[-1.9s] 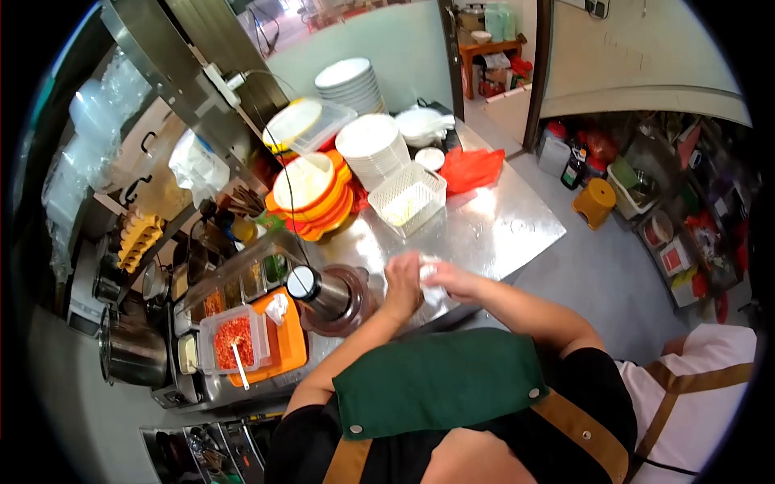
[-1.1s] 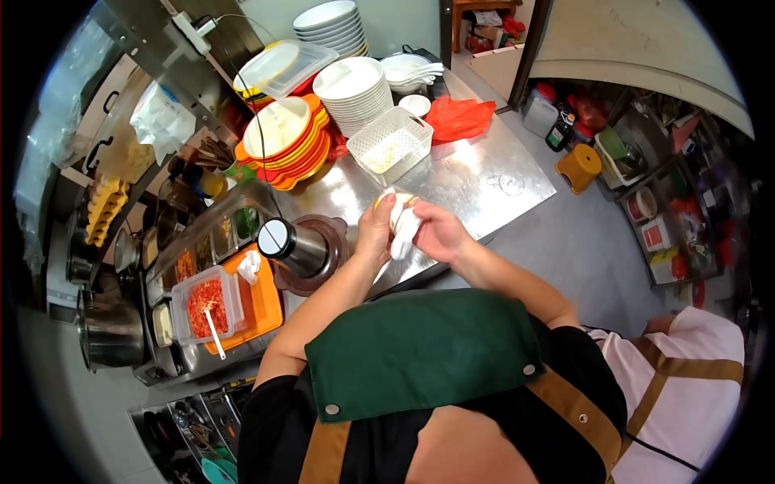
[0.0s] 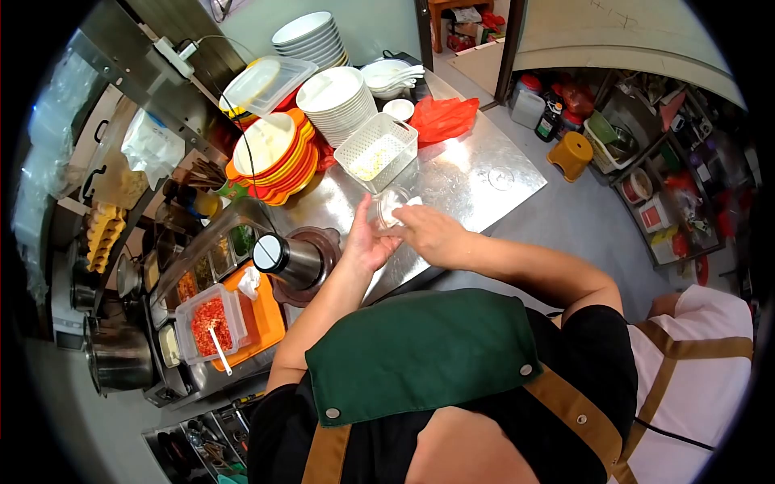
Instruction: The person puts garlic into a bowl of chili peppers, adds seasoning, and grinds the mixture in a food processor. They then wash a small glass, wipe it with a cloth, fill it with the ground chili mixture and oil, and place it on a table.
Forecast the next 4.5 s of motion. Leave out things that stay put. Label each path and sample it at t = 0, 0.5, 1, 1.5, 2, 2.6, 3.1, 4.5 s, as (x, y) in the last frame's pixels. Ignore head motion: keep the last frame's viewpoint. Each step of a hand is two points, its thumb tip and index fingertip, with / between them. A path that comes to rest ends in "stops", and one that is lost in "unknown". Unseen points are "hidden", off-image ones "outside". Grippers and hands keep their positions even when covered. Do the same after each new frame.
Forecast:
small clear glass: (390, 209) (382, 215) (369, 199) (391, 209) (361, 202) (369, 209) (364, 199) (387, 223)
white wiping tissue: (402, 209) (380, 226) (436, 160) (388, 180) (397, 232) (371, 214) (406, 175) (383, 224)
left hand: (365, 193)/(398, 201) (370, 198)/(379, 201) (342, 186)/(365, 188) (371, 188)/(390, 198) (347, 193)/(344, 177) (357, 196)/(364, 185) (337, 189)/(352, 179) (371, 204)/(378, 197)
right hand: (410, 236)/(400, 220) (393, 255)/(382, 240) (429, 166)/(427, 163) (396, 190)/(396, 179) (393, 226)/(394, 230) (381, 231)/(378, 231) (416, 178)/(407, 179) (379, 243)/(381, 242)

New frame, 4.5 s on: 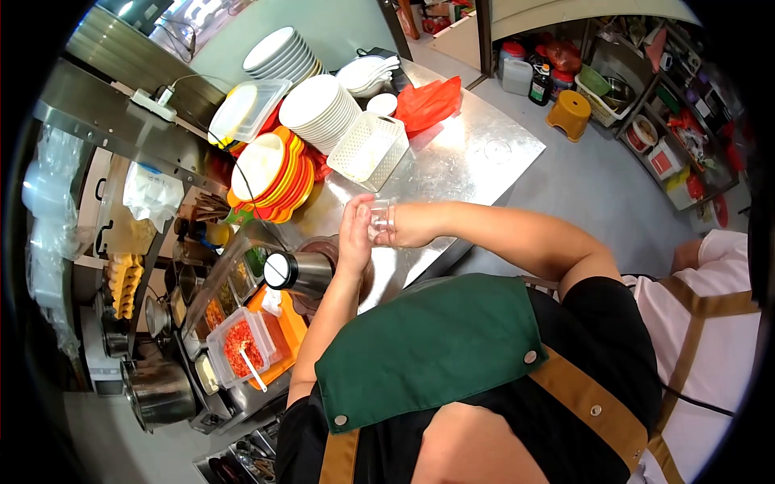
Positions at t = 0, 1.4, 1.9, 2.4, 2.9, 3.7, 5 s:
small clear glass: (381, 221) (356, 191) (338, 196) (329, 244) (327, 273) (303, 312) (285, 384)
white wiping tissue: (379, 223) (349, 188) (433, 161) (482, 175) (404, 214) (382, 222) (334, 194)
left hand: (361, 207)/(369, 197) (339, 192)/(339, 158) (292, 205)/(345, 176) (293, 268)/(334, 231) (297, 299)/(332, 260) (281, 342)/(299, 291) (271, 413)/(282, 371)
right hand: (378, 242)/(381, 241) (373, 173)/(363, 174) (450, 155)/(430, 145) (483, 170)/(478, 163) (410, 215)/(408, 212) (392, 227)/(385, 225) (336, 198)/(339, 191)

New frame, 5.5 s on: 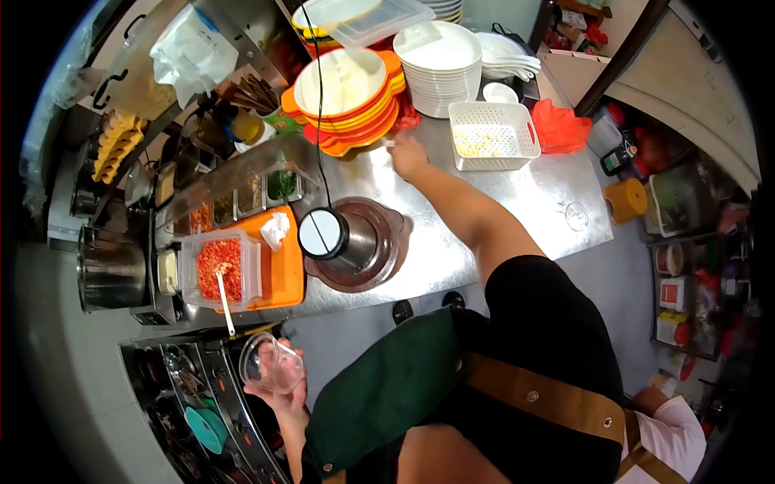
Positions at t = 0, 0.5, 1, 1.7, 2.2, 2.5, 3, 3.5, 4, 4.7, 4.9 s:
small clear glass: (271, 365) (276, 351) (234, 350) (229, 327) (235, 303) (166, 314) (168, 324) (167, 334) (163, 310) (165, 303) (165, 311)
white wiping tissue: (387, 148) (436, 264) (371, 291) (434, 257) (434, 257) (434, 257) hidden hidden hidden hidden hidden
small metal spoon: hidden hidden hidden hidden hidden (561, 211) (188, 287) (189, 282) stops
left hand: (245, 391)/(269, 344) (242, 377)/(275, 328) (203, 369)/(232, 313) (207, 354)/(223, 297) (214, 327)/(230, 280) (156, 326)/(158, 305) (176, 333)/(161, 319) (176, 344)/(161, 325) (173, 319)/(153, 302) (177, 312)/(156, 295) (177, 320)/(154, 305)
right hand: (393, 153)/(392, 149) (450, 273)/(440, 269) (367, 308)/(369, 299) (473, 230)/(476, 219) (567, 229)/(570, 228) (572, 188)/(573, 187) (193, 291)/(193, 284) (205, 278)/(208, 277) (192, 269)/(193, 270) (169, 279)/(164, 277) (205, 262)/(206, 258)

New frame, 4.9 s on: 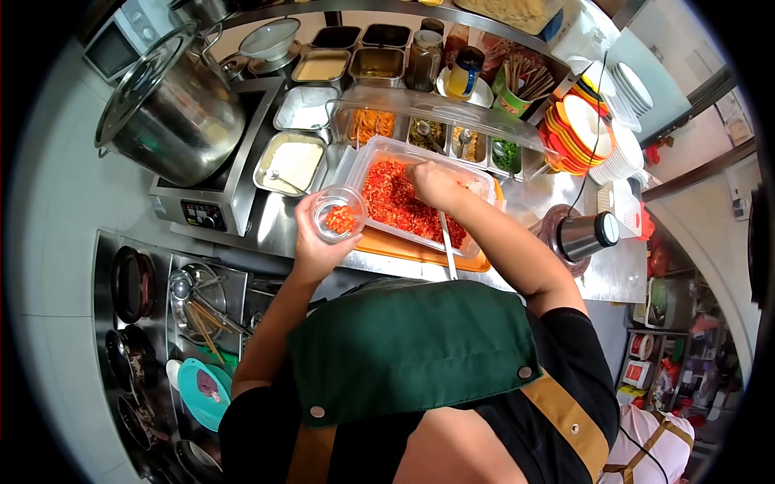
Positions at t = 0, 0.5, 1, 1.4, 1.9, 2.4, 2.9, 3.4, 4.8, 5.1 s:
small clear glass: (339, 213) (328, 212) (375, 197) (330, 211) (325, 208) (377, 186) (322, 206) (336, 197) (313, 207) (286, 227)
left hand: (359, 235)/(320, 195) (349, 233)/(308, 196) (395, 224)/(362, 173) (348, 231)/(314, 192) (347, 227)/(308, 191) (395, 210)/(359, 167) (346, 223)/(303, 189) (358, 216)/(317, 178) (335, 224)/(295, 192) (313, 238)/(265, 212)
right hand: (417, 182)/(415, 178) (418, 177)/(416, 182) (430, 209)/(415, 196) (404, 164)/(403, 162) (423, 167)/(419, 170) (430, 206)/(412, 195) (401, 197)/(398, 199) (432, 168)/(428, 172) (431, 58)/(436, 61) (425, 48)/(426, 56)

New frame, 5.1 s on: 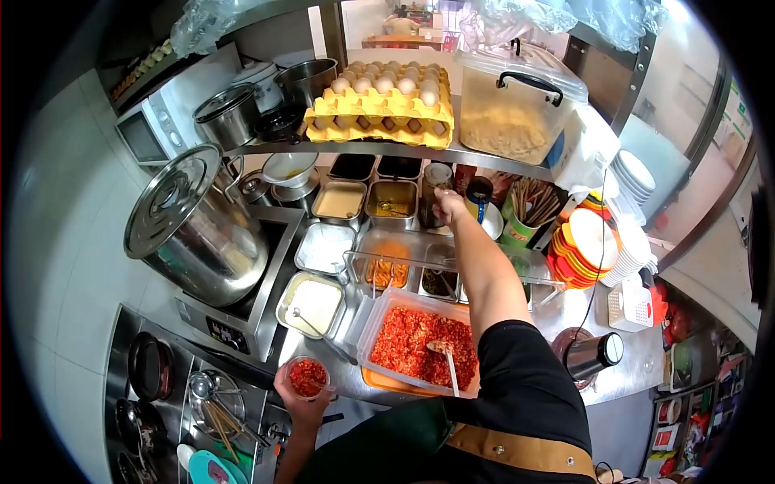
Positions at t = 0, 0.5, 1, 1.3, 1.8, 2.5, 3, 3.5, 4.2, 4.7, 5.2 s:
small clear glass: (308, 378) (343, 349) (373, 356) (372, 360) (371, 356) (348, 310) (305, 349) (305, 348) (342, 336) (373, 348) (367, 368)
small metal spoon: hidden (364, 363) (392, 368) (389, 372) (388, 369) hidden hidden hidden hidden (396, 365) (397, 381)
glass soy sauce dispenser with pale lid: (435, 195) (403, 240) (385, 327) (369, 344) (369, 342) (422, 237) (441, 193) (435, 199) stops
oil dispenser with blue collar and dark lid: (477, 200) (477, 200) (477, 200) (477, 200) (477, 200) (477, 200) (477, 200) (474, 204) (465, 205) (437, 303) (401, 351)
left hand: (331, 388)/(289, 363) (367, 366)/(325, 331) (393, 376)/(350, 335) (393, 381)/(350, 339) (394, 374)/(349, 334) (374, 325)/(324, 295) (329, 357)/(281, 338) (328, 358)/(286, 336) (368, 351)/(320, 319) (396, 369)/(356, 326) (395, 385)/(364, 338)
right hand: (435, 185)/(437, 192) (413, 228)/(444, 217) (392, 343)/(414, 303) (391, 356)/(395, 326) (390, 343)/(389, 304) (441, 210)/(459, 221) (448, 183)/(441, 197) (486, 194)/(493, 196) (481, 196)/(484, 201) (424, 296)/(443, 266) (384, 360)/(412, 321)

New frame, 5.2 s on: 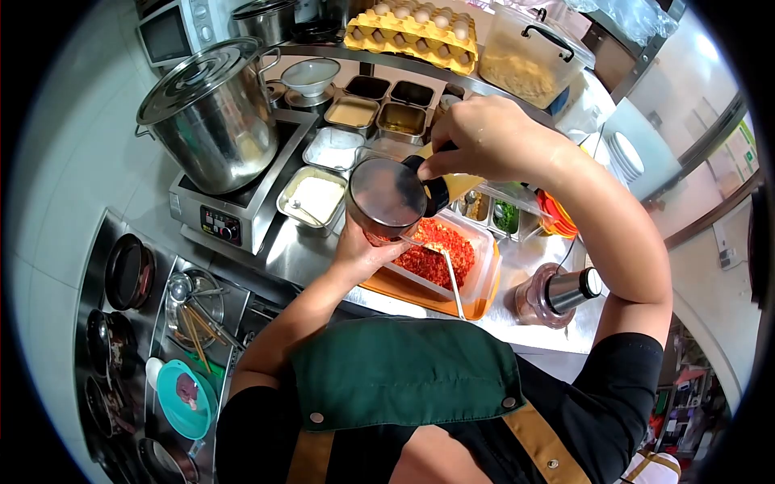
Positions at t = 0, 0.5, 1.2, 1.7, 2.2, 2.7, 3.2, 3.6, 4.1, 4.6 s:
small clear glass: (385, 225) (386, 223) (386, 218) (389, 212) (396, 180) (388, 167) (367, 189) (376, 214) (451, 330) (530, 418)
small metal spoon: (413, 242) (405, 239) (405, 234) (405, 228) (409, 196) hidden hidden hidden (468, 355) (538, 437)
oil dispenser with blue collar and dark lid: (438, 181) (436, 171) (445, 166) (448, 160) (461, 156) (484, 126) (478, 138) stops
left hand: (410, 244)/(387, 196) (405, 243)/(379, 195) (403, 237)/(376, 191) (407, 235)/(377, 192) (410, 201)/(385, 154) (411, 190)/(372, 145) (392, 209)/(349, 170) (400, 234)/(359, 193) (453, 359)/(449, 304) (514, 441)/(542, 397)
right hand: (430, 176)/(452, 154) (427, 162)/(451, 142) (436, 153)/(463, 137) (435, 149)/(459, 129) (461, 110)/(462, 122) (496, 116)/(498, 122) (494, 133)/(486, 143) (462, 144)/(460, 134) (478, 366)/(481, 361) (535, 448)/(543, 446)

